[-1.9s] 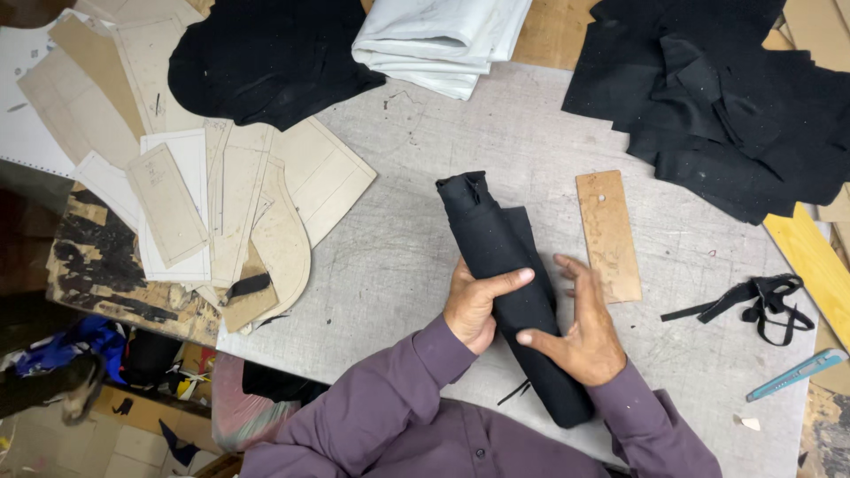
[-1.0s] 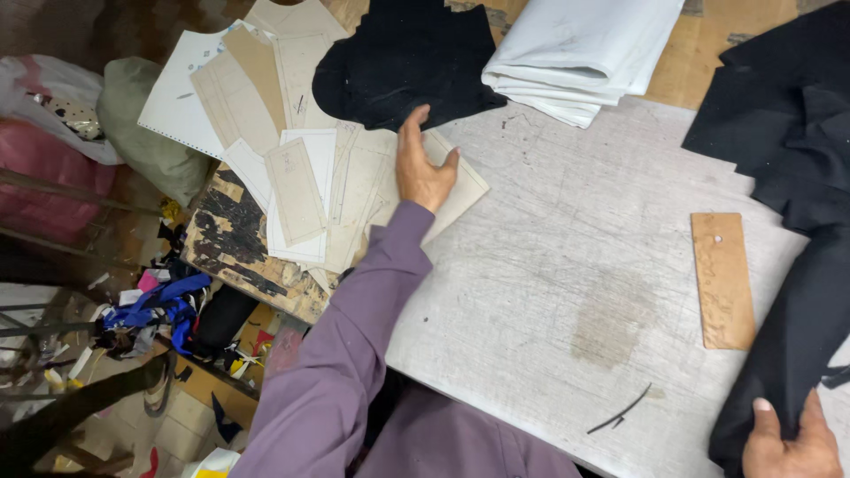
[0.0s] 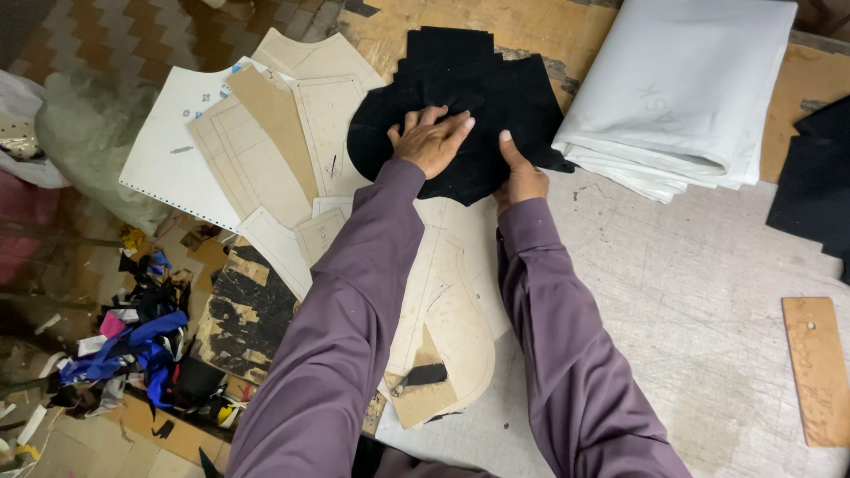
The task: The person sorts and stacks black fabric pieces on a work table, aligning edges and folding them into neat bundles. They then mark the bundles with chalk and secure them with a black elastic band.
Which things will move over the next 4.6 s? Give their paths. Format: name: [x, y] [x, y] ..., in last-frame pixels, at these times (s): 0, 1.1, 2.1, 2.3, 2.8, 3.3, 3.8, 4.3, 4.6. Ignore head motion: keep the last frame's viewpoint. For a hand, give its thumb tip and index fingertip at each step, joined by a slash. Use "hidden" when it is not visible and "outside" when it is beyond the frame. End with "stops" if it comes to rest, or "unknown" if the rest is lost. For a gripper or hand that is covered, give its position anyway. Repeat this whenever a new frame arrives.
large black fabric sleeve piece: [452, 133] [549, 226] [577, 211] [618, 181] [400, 332] [670, 375] [652, 410] [664, 418] [673, 460]
rectangular black fabric piece: hidden hidden hidden hidden [535, 229] [531, 258] stops
pointed black fabric piece: hidden [483, 333] [485, 338] [495, 341] stops
left hand: [488, 119]/[478, 101] [405, 281]/[448, 255] [475, 276]/[466, 250] [471, 272]/[469, 247] [374, 285]/[374, 236] outside/[717, 472] [626, 368]/[625, 326] outside outside
right hand: [503, 105]/[511, 130] [561, 301]/[510, 276] [615, 191]/[612, 173] [670, 134]/[672, 123] [509, 303]/[500, 269] [828, 458]/[716, 400] outside/[733, 466] [682, 335]/[723, 292] [677, 302]/[694, 285]

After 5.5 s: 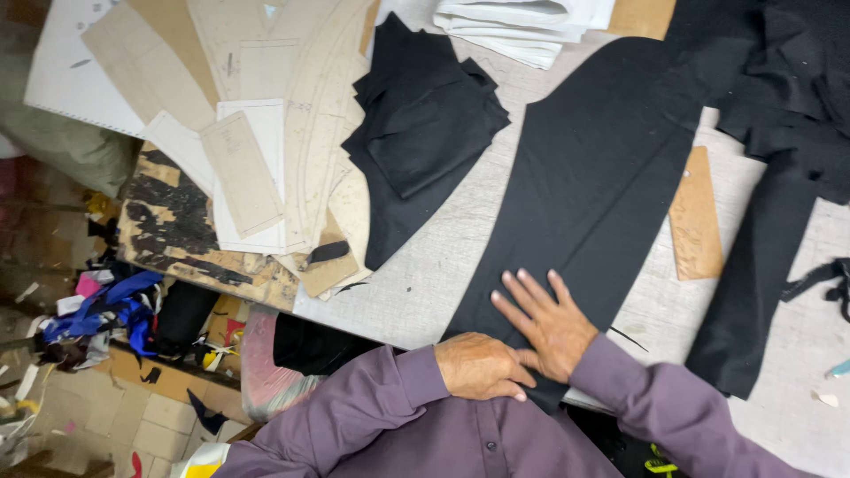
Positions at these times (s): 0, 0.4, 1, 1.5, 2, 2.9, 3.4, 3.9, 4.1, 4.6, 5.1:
rectangular black fabric piece: [428, 133] [435, 113] [444, 116] [426, 100] [545, 256] [518, 312] hidden hidden hidden hidden hidden
rectangular black fabric piece: hidden hidden hidden hidden [428, 111] [529, 156] [511, 298] [452, 296] [452, 296] hidden hidden
pointed black fabric piece: [396, 219] [396, 219] [396, 219] [396, 219] [396, 219] [396, 219] [396, 219] [420, 154] [409, 173] [525, 291] [520, 293]
bunch of small black fabric pieces: hidden hidden hidden hidden hidden hidden hidden hidden [419, 96] [419, 96] [452, 110]
left hand: [519, 396]/[526, 384] [438, 176]/[435, 132] [411, 111]/[379, 60] [381, 154]/[365, 83] [448, 250]/[462, 243] [483, 205]/[483, 201] [461, 300]/[450, 279] [442, 291]/[412, 248] [463, 264]/[399, 201] [458, 203]/[408, 146] [449, 133]/[401, 93]
right hand: [514, 358]/[500, 294] [475, 206]/[490, 185] [445, 142]/[467, 144] [423, 102]/[434, 67] [589, 300]/[597, 256] [543, 345]/[621, 280] [524, 305]/[542, 272] [443, 92]/[455, 75] [435, 146]/[445, 129] [598, 339]/[635, 325] [583, 330]/[615, 313]

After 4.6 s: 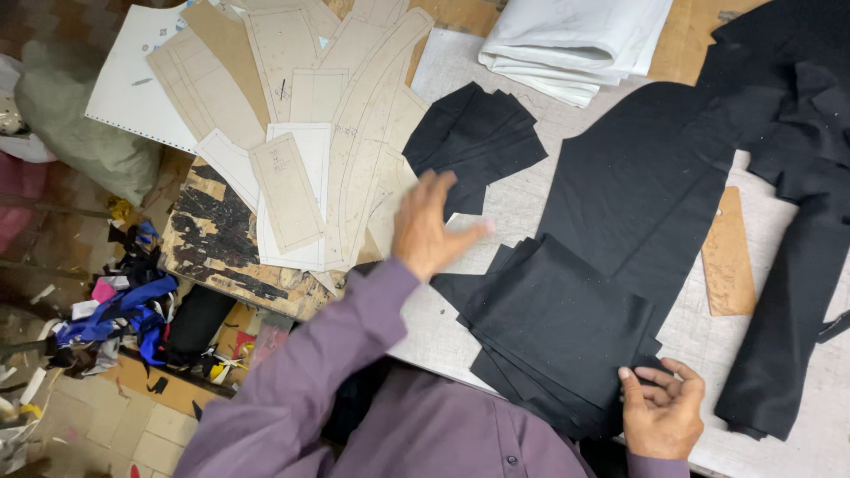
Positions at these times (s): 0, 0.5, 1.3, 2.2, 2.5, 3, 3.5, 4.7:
large black fabric sleeve piece: [627, 219] [627, 219] [627, 219] [617, 229] [622, 222] [622, 218] [623, 204] [585, 187]
pointed black fabric piece: [551, 319] [548, 322] [465, 296] [461, 292] [460, 285] [461, 259] [480, 228] hidden
bunch of small black fabric pieces: [475, 139] [496, 142] [597, 341] [603, 322] [619, 309] [614, 278] hidden hidden
left hand: [493, 230]/[445, 172] [483, 161]/[439, 122] [515, 347]/[572, 325] [507, 367]/[534, 333] [541, 320]/[533, 300] [555, 339]/[552, 288] [573, 287]/[564, 247] [605, 197]/[613, 192]
right hand: [625, 372]/[664, 359] [611, 361]/[644, 346] [607, 402]/[644, 391] [570, 374]/[575, 368] [574, 352]/[586, 336] [565, 328]/[579, 300] [579, 279]/[593, 252] [580, 239]/[619, 195]

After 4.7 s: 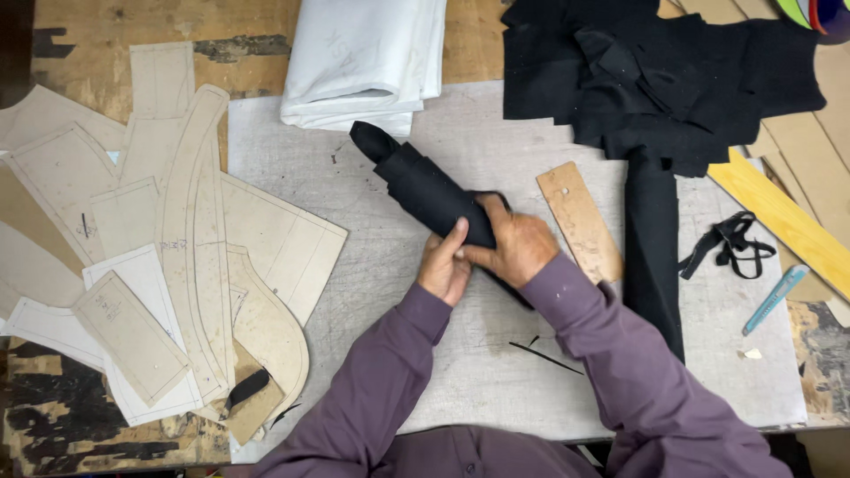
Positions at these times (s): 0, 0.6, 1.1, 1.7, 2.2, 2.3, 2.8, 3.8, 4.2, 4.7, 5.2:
large black fabric sleeve piece: [445, 206] [436, 320] [449, 293] [450, 275] stops
small white tailor's chalk: [752, 353] [752, 353] [748, 360] [743, 368] [665, 274] [656, 250] [650, 236] [669, 294] [652, 282] [665, 295] [649, 310]
left hand: [462, 212]/[475, 198] [453, 320]/[424, 278] [446, 311]/[404, 270] [561, 338]/[563, 294] [643, 283]/[648, 206] [646, 288]/[649, 199] [634, 297]/[636, 197] [616, 301]/[631, 198] [613, 302]/[631, 199] [613, 301]/[632, 200] [606, 301]/[626, 199]
right hand: [460, 256]/[480, 200] [463, 377]/[472, 323] [717, 348]/[724, 333] [735, 363]/[748, 363] [662, 274]/[664, 262] [652, 252]/[655, 239] [650, 243]/[649, 234] [668, 296]/[671, 286] [662, 282]/[657, 273] [662, 302]/[666, 296] [651, 317]/[649, 312]

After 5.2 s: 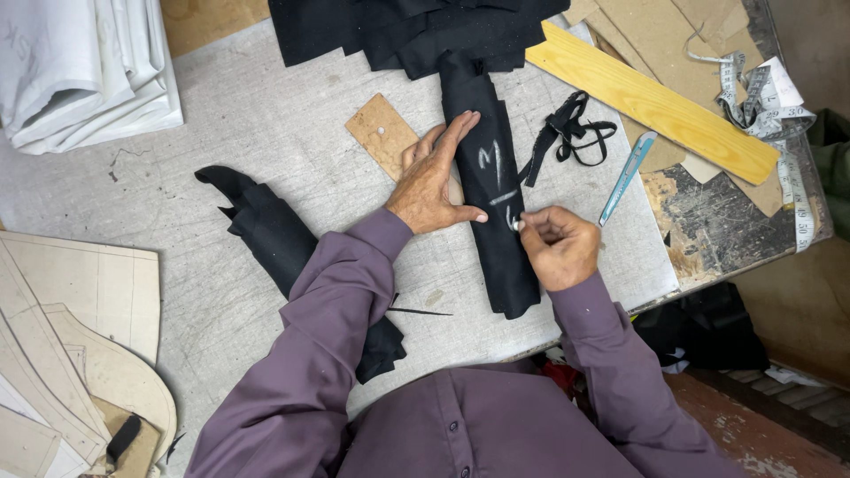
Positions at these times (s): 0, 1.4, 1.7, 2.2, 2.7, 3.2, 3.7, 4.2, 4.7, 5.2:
large black fabric sleeve piece: [287, 255] [287, 255] [326, 277] [334, 267] [341, 265] [338, 266] [336, 266] stops
small white tailor's chalk: [518, 224] [566, 244] [491, 272] [323, 249] [323, 217] [325, 279] [354, 274] [347, 276] [373, 282] [423, 270]
left hand: [483, 225]/[466, 113] [447, 224]/[430, 136] [307, 281]/[258, 222] [357, 284]/[282, 202] [361, 288]/[308, 208] [362, 304]/[306, 208] [362, 306]/[304, 208] [361, 307]/[302, 208] stops
right hand: [526, 229]/[523, 224] [568, 247]/[572, 234] [499, 273]/[496, 255] [329, 243]/[323, 236] [338, 213]/[336, 207] [343, 277]/[329, 273] [364, 263]/[358, 254] [365, 274]/[363, 270] [379, 271]/[376, 266] [426, 266]/[421, 253]

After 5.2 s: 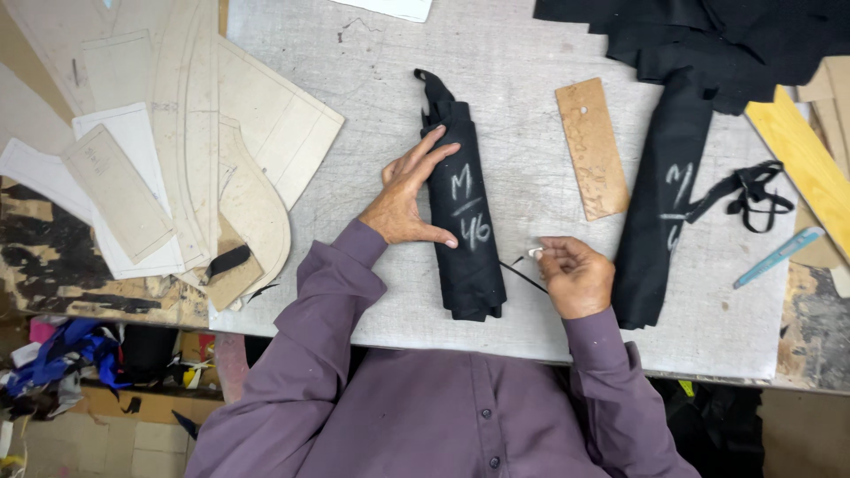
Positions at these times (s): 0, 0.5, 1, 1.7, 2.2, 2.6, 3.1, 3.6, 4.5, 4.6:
long black fabric roll: [664, 199] [648, 208] [639, 205] [605, 205] [635, 226] [635, 226] [614, 236] [612, 242] stops
large black fabric sleeve piece: [462, 210] [453, 211] [450, 207] [455, 209] [434, 175] stops
small white tailor's chalk: [535, 252] [533, 258] [533, 258] [533, 258] [533, 258] [578, 236] [639, 206] [638, 156] [681, 184] [686, 187]
left hand: [459, 255]/[459, 145] [442, 256]/[415, 145] [477, 266]/[406, 207] [488, 264]/[424, 212] [522, 253]/[511, 215] [583, 198]/[585, 160] [645, 144]/[626, 101] [637, 149]/[618, 120] [625, 151]/[614, 120] [626, 149]/[616, 115]
right hand: [533, 253]/[534, 238] [630, 251]/[707, 236] [611, 238]/[663, 222] [596, 254]/[629, 219] [546, 268]/[548, 242] [523, 263]/[514, 246] [634, 211]/[639, 193] [631, 163]/[636, 148] [672, 171]/[659, 164] [684, 194]/[680, 183]

